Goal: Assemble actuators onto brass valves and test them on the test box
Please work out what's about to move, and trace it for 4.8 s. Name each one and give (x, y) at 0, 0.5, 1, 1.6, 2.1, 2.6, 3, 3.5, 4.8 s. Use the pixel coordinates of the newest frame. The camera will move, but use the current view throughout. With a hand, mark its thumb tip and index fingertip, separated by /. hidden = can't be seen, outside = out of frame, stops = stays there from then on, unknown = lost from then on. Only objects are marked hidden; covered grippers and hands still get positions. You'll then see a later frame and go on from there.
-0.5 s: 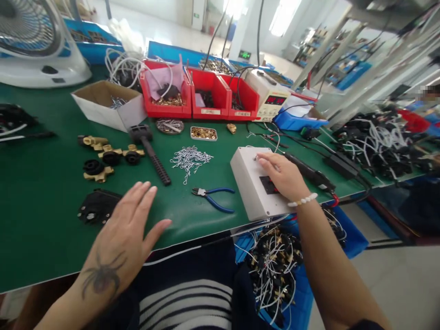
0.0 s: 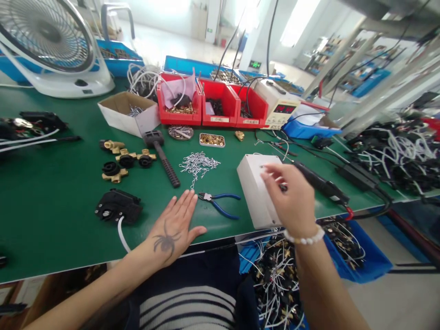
blue-handled cutting pliers: (214, 200) (226, 198) (258, 224) (257, 225) (249, 216) (240, 202) (214, 186) (211, 188) (215, 183)
left hand: (207, 229)/(196, 197) (199, 202)/(200, 188) (212, 213)/(203, 185) (218, 230)/(228, 207) (192, 232)/(176, 199) (209, 214)/(198, 186) (190, 207)/(168, 183) (196, 213)/(173, 190) (218, 238)/(217, 201)
right hand: (259, 174)/(258, 167) (233, 208)/(228, 207) (257, 234)/(252, 232) (256, 235)/(253, 233) (248, 230)/(247, 227) (242, 216)/(240, 214) (222, 196)/(221, 196) (220, 193)/(218, 195) (202, 225)/(184, 238)

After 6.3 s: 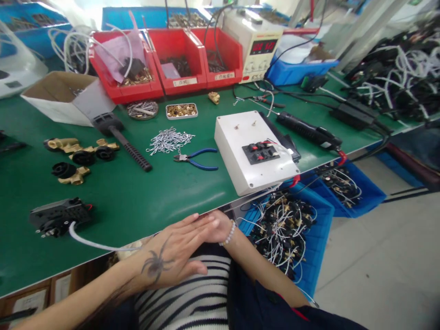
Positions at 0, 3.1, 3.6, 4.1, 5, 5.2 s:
black actuator with white cable: (60, 217) hidden hidden (172, 183) (151, 187) (148, 187)
right hand: (189, 211)/(180, 210) (231, 124)/(229, 121) (227, 116)/(236, 129) (228, 102)/(239, 129) (225, 112)/(237, 125) (225, 108)/(237, 125)

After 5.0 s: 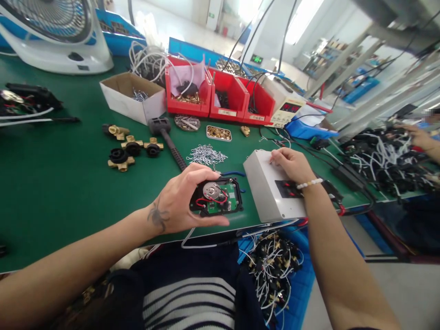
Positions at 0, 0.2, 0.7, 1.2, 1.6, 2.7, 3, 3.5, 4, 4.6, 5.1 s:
blue-handled cutting pliers: (230, 174) (230, 174) (230, 174) (230, 174) (230, 174) (230, 174) (230, 174) (234, 176) (227, 155) (225, 159) (225, 159)
black actuator with white cable: (216, 197) (215, 196) (211, 194) (213, 188) (212, 190) (202, 199) stops
brass valve with black cap: (115, 131) (115, 131) (115, 131) (115, 131) (115, 131) (115, 131) (115, 131) (115, 131) (115, 131) (117, 131) (147, 155)
left hand: (230, 222)/(221, 176) (230, 223)/(219, 174) (228, 224)/(219, 174) (219, 205)/(222, 173) (212, 187)/(214, 189) (197, 165)/(195, 165) (217, 152)/(218, 148) (215, 168)/(216, 167) (212, 167)/(212, 156) (132, 130)/(122, 130) unknown
right hand: (268, 150)/(270, 161) (271, 147)/(270, 161) (284, 139)/(279, 155) (224, 200)/(219, 174) (220, 203)/(219, 179) (216, 194)/(211, 188) (227, 187)/(225, 180) (239, 186)/(233, 181) (228, 158)/(224, 149) (230, 179)/(223, 175) (300, 297)/(253, 261)

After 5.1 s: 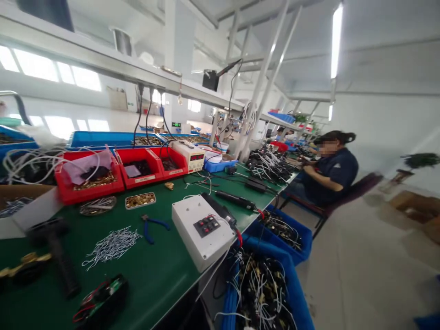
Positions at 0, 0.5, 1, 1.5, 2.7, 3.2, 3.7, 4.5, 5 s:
blue-handled cutting pliers: (149, 225) (149, 225) (149, 225) (149, 225) (156, 248) (166, 291) (157, 297) outside outside
brass valve with black cap: outside (70, 317) (97, 321) outside outside hidden hidden outside outside
right hand: outside (140, 318)/(136, 287) (121, 307)/(113, 294) (129, 283)/(129, 271) (163, 240)/(140, 249) (173, 297)/(145, 320) (173, 296)/outside (124, 316)/outside (121, 322)/outside

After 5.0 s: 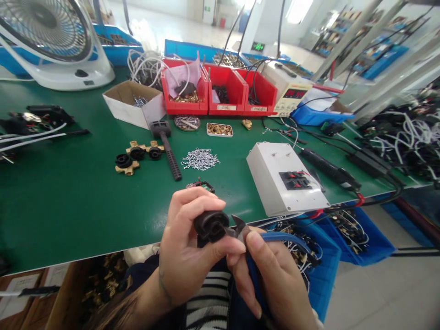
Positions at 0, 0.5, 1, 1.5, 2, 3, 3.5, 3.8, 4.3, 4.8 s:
blue-handled cutting pliers: (249, 238) (251, 231) (251, 229) (251, 229) (261, 231) (270, 232) (248, 239) (253, 235) (262, 229) (253, 222)
brass valve with black cap: (211, 225) (215, 216) (216, 215) (215, 217) (225, 218) (230, 204) (229, 206) (227, 208) (225, 211) (216, 217)
left hand: (245, 235)/(223, 203) (244, 223)/(227, 202) (244, 223)/(229, 200) (242, 220)/(230, 208) (250, 233)/(240, 206) (253, 223)/(238, 186) unknown
right hand: (247, 226)/(230, 265) (249, 219)/(229, 254) (248, 217)/(232, 255) (249, 217)/(232, 255) (256, 218)/(243, 258) (270, 219)/(249, 254) (275, 236)/(239, 279) unknown

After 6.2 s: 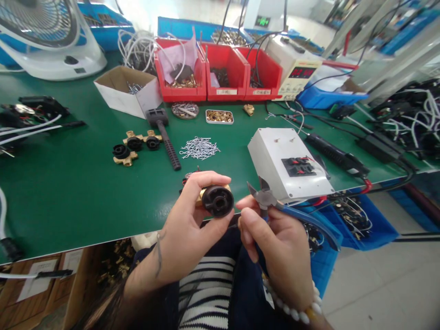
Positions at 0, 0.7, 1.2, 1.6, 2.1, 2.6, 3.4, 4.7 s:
blue-handled cutting pliers: (272, 204) (271, 204) (262, 191) (255, 188) (262, 212) (261, 214) (259, 220) (257, 224)
brass valve with black cap: (217, 201) (222, 204) (167, 181) (195, 187) (213, 196) (213, 200) (223, 210) (220, 213)
left hand: (231, 209)/(229, 183) (237, 210)/(236, 188) (158, 160)/(178, 172) (183, 167)/(205, 168) (206, 195)/(221, 184) (239, 210)/(222, 181) (245, 223)/(244, 193) (249, 227)/(240, 204)
right hand: (238, 203)/(233, 210) (241, 210)/(241, 226) (242, 197)/(241, 200) (240, 185)/(237, 199) (262, 200)/(238, 233) (257, 203)/(236, 238) (253, 209)/(245, 257) (249, 215)/(238, 265)

